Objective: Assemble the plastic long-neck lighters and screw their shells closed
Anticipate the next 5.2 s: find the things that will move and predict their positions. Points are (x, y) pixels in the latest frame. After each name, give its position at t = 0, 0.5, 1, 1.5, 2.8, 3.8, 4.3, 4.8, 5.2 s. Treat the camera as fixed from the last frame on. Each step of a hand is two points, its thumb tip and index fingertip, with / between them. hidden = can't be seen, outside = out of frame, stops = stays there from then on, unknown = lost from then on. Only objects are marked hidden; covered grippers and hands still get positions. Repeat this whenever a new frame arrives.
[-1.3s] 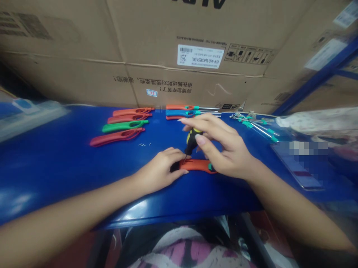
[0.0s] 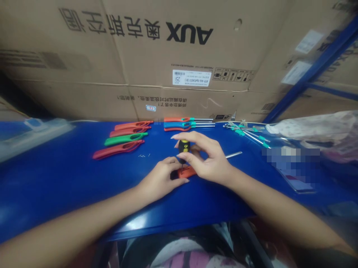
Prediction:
orange long-neck lighter: (190, 171) (194, 162) (193, 160) (186, 141) (186, 133) stops
black and yellow screwdriver: (183, 150) (230, 116) (234, 137) hidden hidden hidden hidden hidden (236, 142)
red lighter shell half: (117, 150) (117, 150) (117, 150) (117, 150) (117, 150) (117, 150) (125, 150) (130, 151) (189, 167)
red lighter shell half: (117, 153) (117, 153) (117, 153) (117, 153) (117, 153) (117, 153) (125, 153) (130, 154) (188, 171)
left hand: (188, 180)/(187, 173) (174, 172)/(179, 162) (176, 165)/(178, 158) (172, 142)/(173, 140) (184, 136)/(185, 125) (170, 142)/(169, 134) unknown
right hand: (181, 155)/(173, 139) (221, 120)/(220, 108) (236, 145)/(229, 137) (240, 147)/(230, 139) (232, 146)/(229, 140) (221, 140)/(221, 141) (213, 146)/(207, 145) (211, 148)/(210, 152) (200, 162)/(197, 157)

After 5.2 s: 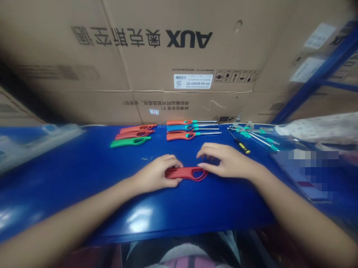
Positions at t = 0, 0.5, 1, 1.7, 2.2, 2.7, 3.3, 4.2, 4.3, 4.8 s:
red lighter shell half: (186, 172) (187, 163) (193, 162) (185, 166) (185, 160) (189, 161) (186, 158) stops
red lighter shell half: (186, 176) (186, 169) (186, 167) (190, 184) (189, 176) (190, 176) (188, 170) stops
left hand: (179, 180)/(183, 172) (182, 174)/(184, 157) (181, 171)/(182, 155) (181, 179)/(183, 173) (177, 172)/(182, 165) (184, 180)/(187, 163) (181, 176)/(184, 169) stops
right hand: (201, 166)/(198, 161) (200, 167)/(203, 166) (205, 157)/(207, 161) (203, 176)/(199, 169) (201, 169)/(203, 168) (202, 170)/(202, 169) (200, 165)/(199, 163) stops

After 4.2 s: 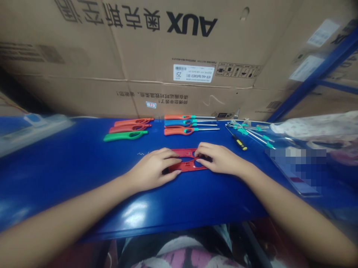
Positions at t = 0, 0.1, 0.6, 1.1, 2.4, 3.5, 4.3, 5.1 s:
metal nozzle with wires and igniter: hidden hidden hidden hidden (243, 115) (204, 150) (202, 157) (202, 159)
left hand: (180, 171)/(183, 164) (180, 171)/(183, 164) (179, 171)/(182, 164) (180, 172)/(183, 164) (177, 170)/(183, 165) (190, 156)/(189, 152) (184, 161)/(189, 155) (181, 158)/(187, 155)
right hand: (199, 160)/(196, 159) (199, 160)/(196, 159) (198, 161)/(195, 158) (226, 131)/(219, 124) (249, 118)/(248, 116) (211, 156)/(211, 151) (207, 157)/(211, 160) (209, 161)/(206, 161)

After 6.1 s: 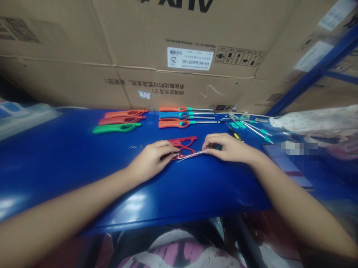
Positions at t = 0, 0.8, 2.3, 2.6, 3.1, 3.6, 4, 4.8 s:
metal nozzle with wires and igniter: (197, 153) (198, 154) (196, 158) (197, 158) (197, 159) (198, 158) (195, 159) (194, 161)
left hand: (176, 154)/(182, 152) (177, 154)/(182, 153) (180, 154)/(183, 154) (178, 155)/(182, 155) (177, 157)/(178, 160) (175, 162)/(180, 159) (175, 163)/(178, 161) (180, 165)/(185, 162)
right hand: (204, 151)/(204, 153) (204, 153)/(206, 155) (199, 156)/(203, 159) (199, 156)/(204, 158) (201, 156)/(204, 158) (189, 165)/(187, 165) (197, 163)/(196, 162) (192, 158)/(192, 161)

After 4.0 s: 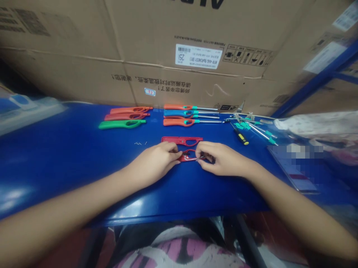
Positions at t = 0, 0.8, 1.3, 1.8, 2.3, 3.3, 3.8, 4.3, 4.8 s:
left hand: (180, 161)/(182, 158) (185, 163)/(189, 160) (180, 162)/(189, 159) (180, 163)/(191, 163) stops
right hand: (201, 161)/(200, 161) (197, 156)/(196, 159) (208, 160)/(202, 158) (197, 164)/(194, 165) (201, 161)/(203, 159) (199, 159)/(199, 160) (197, 163)/(198, 161) (197, 159)/(197, 161) (198, 160)/(192, 162)

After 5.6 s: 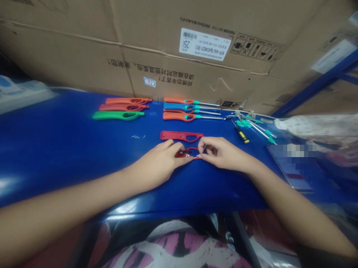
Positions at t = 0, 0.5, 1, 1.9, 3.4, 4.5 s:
metal nozzle with wires and igniter: (199, 156) (200, 156) (200, 156) (199, 156) (204, 155) (207, 153)
left hand: (175, 162)/(194, 158) (181, 160)/(192, 158) (180, 159)/(191, 158) (181, 158)/(191, 158) (179, 159)/(194, 158) (180, 157)/(184, 151)
right hand: (200, 156)/(202, 156) (201, 155)/(200, 158) (203, 156)/(201, 159) (202, 156)/(200, 159) (210, 144)/(201, 143) (210, 138)/(211, 139)

